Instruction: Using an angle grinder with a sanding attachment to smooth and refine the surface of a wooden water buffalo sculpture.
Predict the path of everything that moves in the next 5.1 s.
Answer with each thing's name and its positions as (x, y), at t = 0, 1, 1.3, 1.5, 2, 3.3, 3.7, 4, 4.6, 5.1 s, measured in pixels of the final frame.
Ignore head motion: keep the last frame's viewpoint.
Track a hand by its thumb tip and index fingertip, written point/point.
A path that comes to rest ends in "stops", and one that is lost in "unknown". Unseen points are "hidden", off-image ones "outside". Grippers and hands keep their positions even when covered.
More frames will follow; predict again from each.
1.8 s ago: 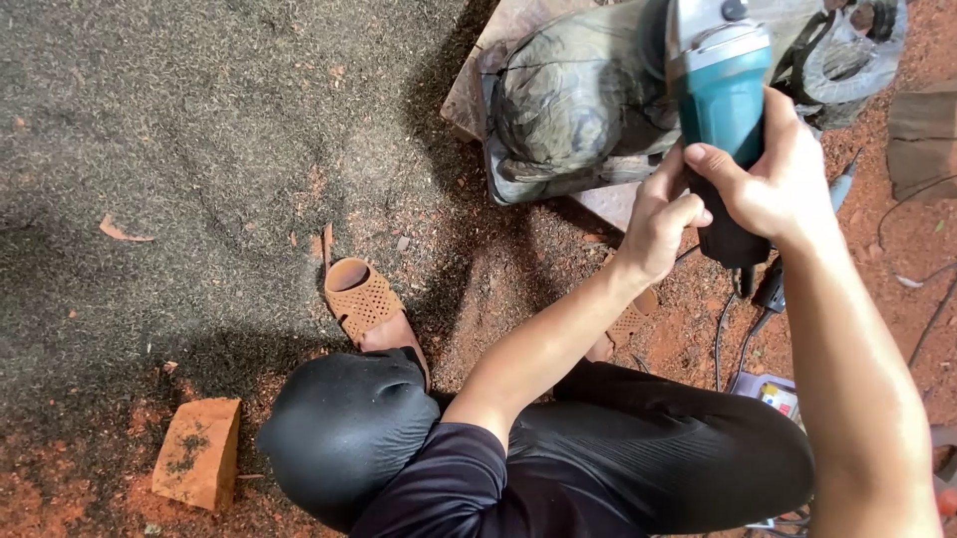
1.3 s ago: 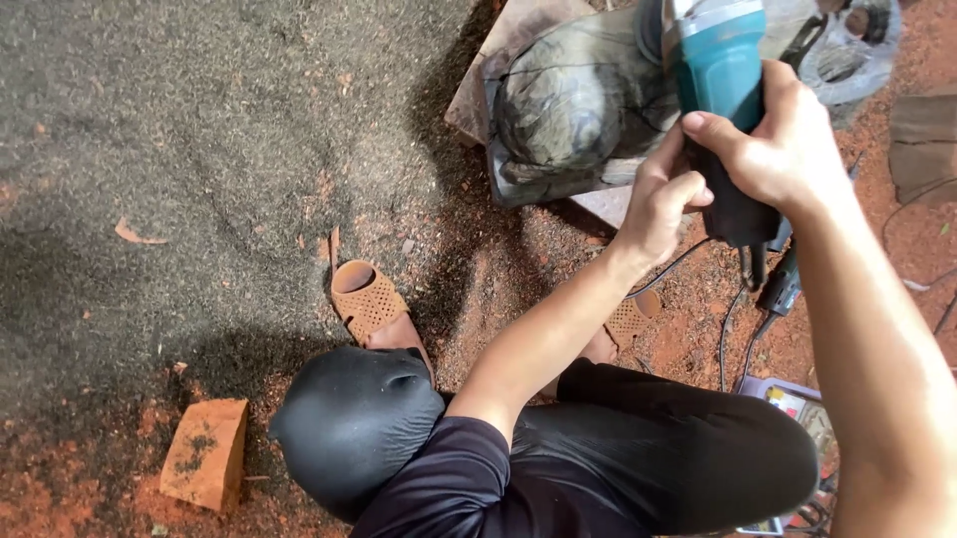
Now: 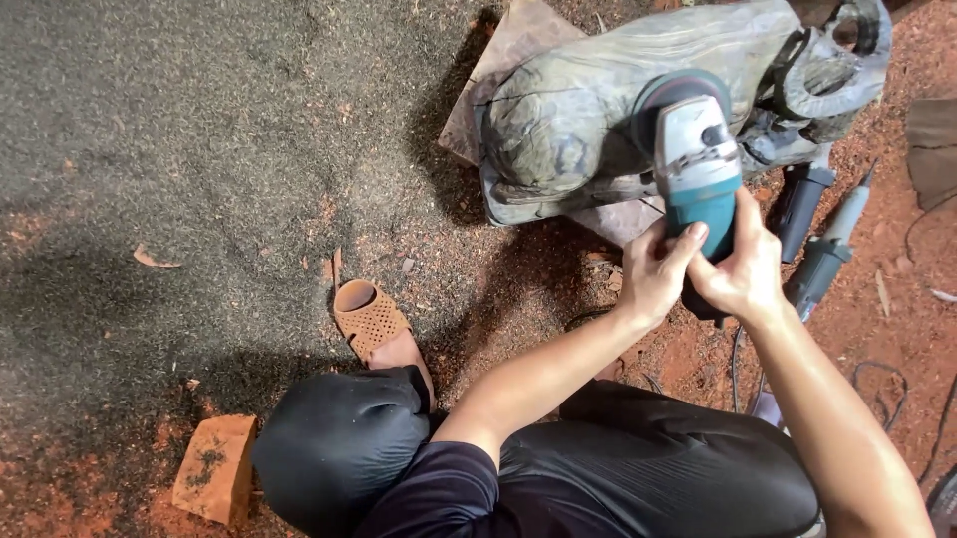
teal angle grinder: (698, 185) (683, 207) (691, 191) (684, 187) (687, 173) (623, 219) (595, 210) (588, 230) (815, 274) (829, 338)
left hand: (711, 220)/(705, 222) (707, 243)/(688, 234) (704, 239)/(691, 222) (702, 237)/(691, 218) (698, 221)/(693, 218) (674, 275)/(640, 249) (642, 256)/(600, 238) (632, 273)/(582, 233) (592, 161)/(505, 100) (594, 149)/(515, 77)
right hand: (684, 233)/(720, 177) (667, 243)/(708, 191) (679, 238)/(717, 176) (682, 233)/(722, 172) (673, 228)/(714, 162) (597, 267)/(609, 220) (577, 265)/(589, 207) (557, 286)/(572, 223) (788, 302)/(797, 242) (822, 360)/(822, 303)

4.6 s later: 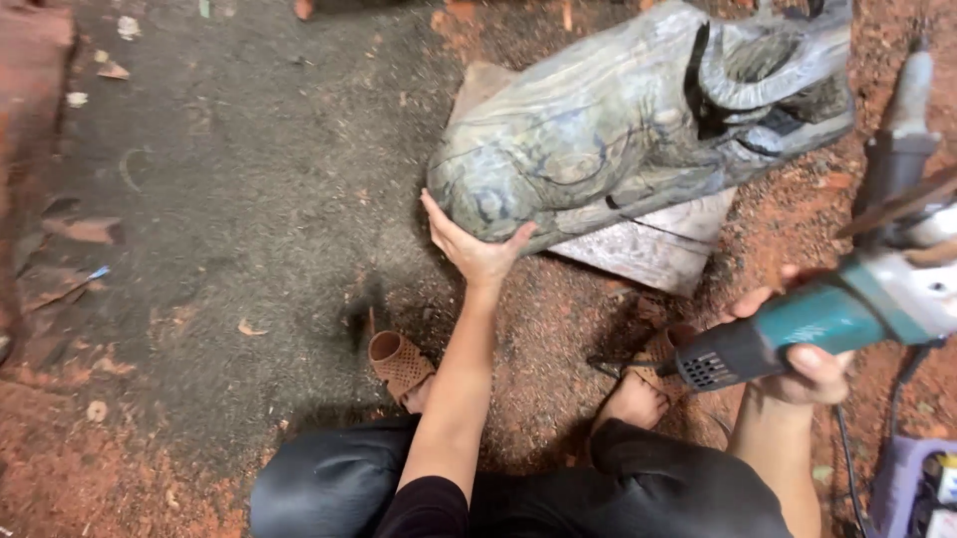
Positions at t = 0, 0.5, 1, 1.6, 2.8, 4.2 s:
teal angle grinder: (845, 306) (909, 397) (923, 420) outside (486, 270) (482, 227)
wooden water buffalo sculpture: (643, 126) (635, 136) (651, 124) (620, 135) (650, 124) (650, 124)
left hand: (536, 220)/(430, 196) (528, 211)/(424, 179) (542, 187)/(441, 132) (783, 132)/(779, 96) (535, 362)/(522, 310) (523, 342)/(518, 304)
right hand: (800, 351)/(818, 262) (895, 431)/(892, 343) (891, 448)/(899, 370) (940, 465)/outside (464, 318)/(492, 266) (459, 277)/(495, 227)

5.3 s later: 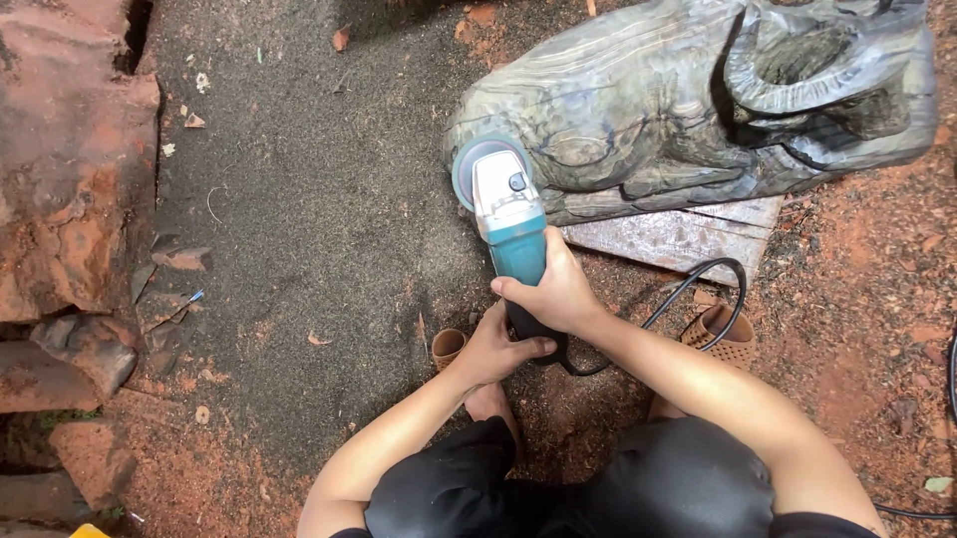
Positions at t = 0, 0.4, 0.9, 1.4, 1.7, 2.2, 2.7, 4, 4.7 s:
teal angle grinder: (514, 242) (519, 251) (525, 250) (534, 256) (539, 260) (532, 247) (530, 238) (533, 255) (541, 250)
left hand: (553, 356)/(545, 315) (510, 299)/(523, 271) (509, 269)/(521, 255) (522, 281)/(529, 265) (531, 283)/(534, 264) (524, 273)/(530, 261) (522, 262)/(531, 259) (538, 281)/(542, 277) (552, 279)/(561, 266)
right hand: (489, 284)/(524, 237) (492, 293)/(525, 243) (500, 287)/(532, 241) (506, 293)/(532, 248) (513, 300)/(536, 252) (514, 288)/(538, 238) (521, 278)/(536, 240) (534, 295)/(539, 249) (547, 301)/(565, 247)

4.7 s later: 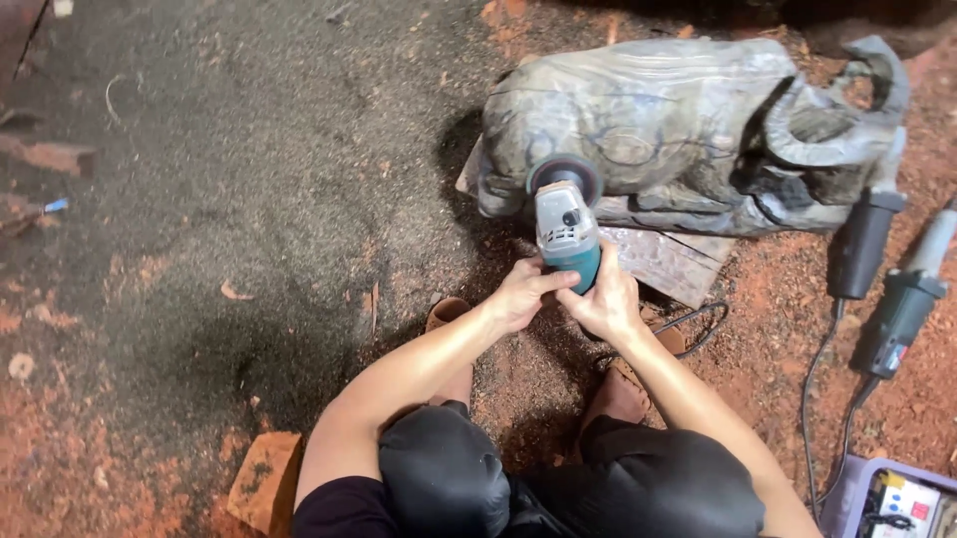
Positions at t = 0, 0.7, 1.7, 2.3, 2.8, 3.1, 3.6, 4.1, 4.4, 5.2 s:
teal angle grinder: (568, 242) (589, 259) (615, 240) (571, 235) (516, 206) (530, 209) (531, 214) (536, 217) (534, 214) (533, 223)
left hand: (579, 272)/(580, 262) (608, 283)/(606, 278) (630, 276)/(624, 246) (597, 250)/(585, 248) (523, 244)/(499, 208) (538, 246)/(516, 213) (547, 247)/(523, 224) (551, 245)/(522, 227) (549, 238)/(523, 223) (538, 259)/(516, 239)
right hand: (561, 292)/(589, 245) (601, 298)/(620, 255) (604, 275)/(643, 236) (578, 270)/(600, 227) (449, 232)/(477, 207) (461, 231)/(488, 212) (474, 231)/(500, 218) (483, 229)/(509, 219) (490, 228)/(514, 222) (466, 253)/(496, 237)

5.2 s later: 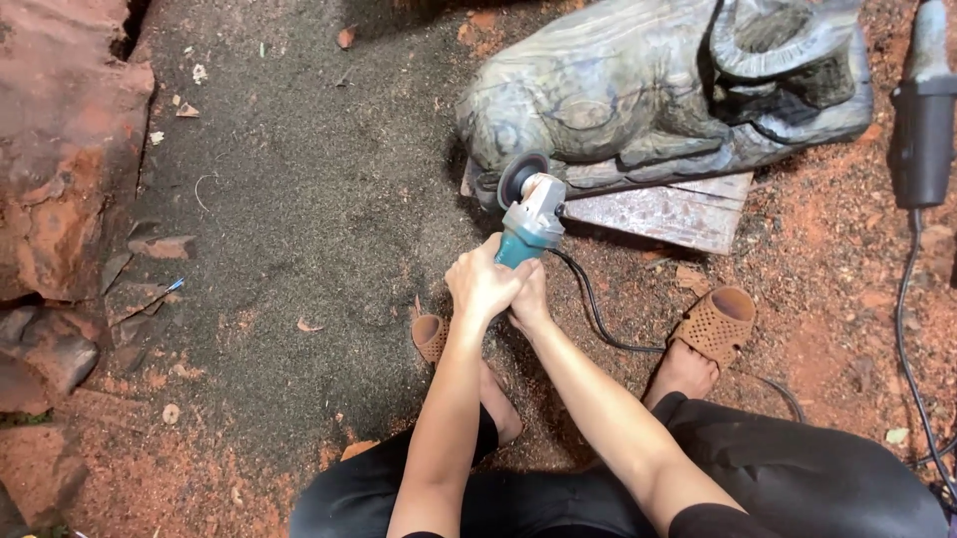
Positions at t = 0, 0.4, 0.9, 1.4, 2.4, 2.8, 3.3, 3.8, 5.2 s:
teal angle grinder: (526, 233) (484, 220) (516, 202) (509, 199) (519, 195) (534, 210) (523, 223) (619, 192) (624, 198)
left hand: (532, 265)/(511, 252) (498, 248)/(491, 230) (527, 215)/(522, 214) (516, 221)/(518, 219) (514, 212)/(523, 221) (522, 223)/(527, 229) (539, 250)/(531, 243) (627, 224)/(628, 200) (632, 236)/(629, 210)
right hand: (474, 276)/(500, 255) (475, 263)/(499, 232) (502, 237)/(530, 218) (495, 247)/(519, 214) (492, 231)/(519, 215) (505, 238)/(529, 225) (514, 260)/(540, 237) (635, 233)/(648, 179) (629, 253)/(659, 197)

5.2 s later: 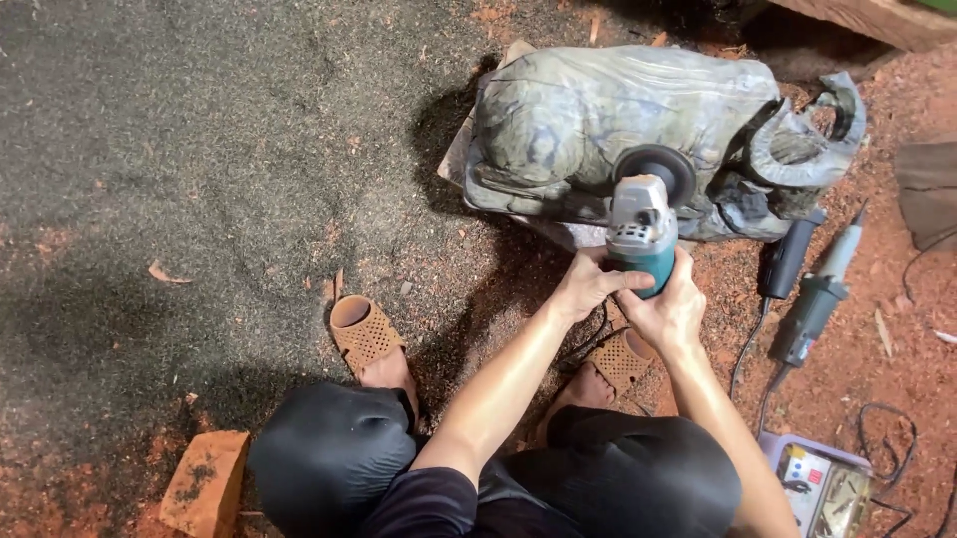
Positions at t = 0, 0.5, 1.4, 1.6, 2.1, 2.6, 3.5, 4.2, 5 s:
teal angle grinder: (643, 236) (638, 235) (667, 206) (658, 199) (665, 180) (662, 192) (673, 214) (682, 209) (644, 233)
left hand: (650, 280)/(644, 250) (657, 280)/(649, 247) (682, 234)/(668, 225) (674, 217)/(667, 218) (659, 198)/(665, 192) (649, 222)/(661, 213) (667, 245)/(673, 229) (688, 244)/(671, 234) (656, 270)/(635, 250)
right hand: (624, 288)/(666, 246) (627, 288)/(667, 247) (643, 248)/(686, 216) (641, 246)/(679, 215) (649, 227)/(676, 205) (646, 246)/(685, 209) (662, 264)/(698, 222) (648, 255)/(687, 227) (614, 274)/(648, 249)

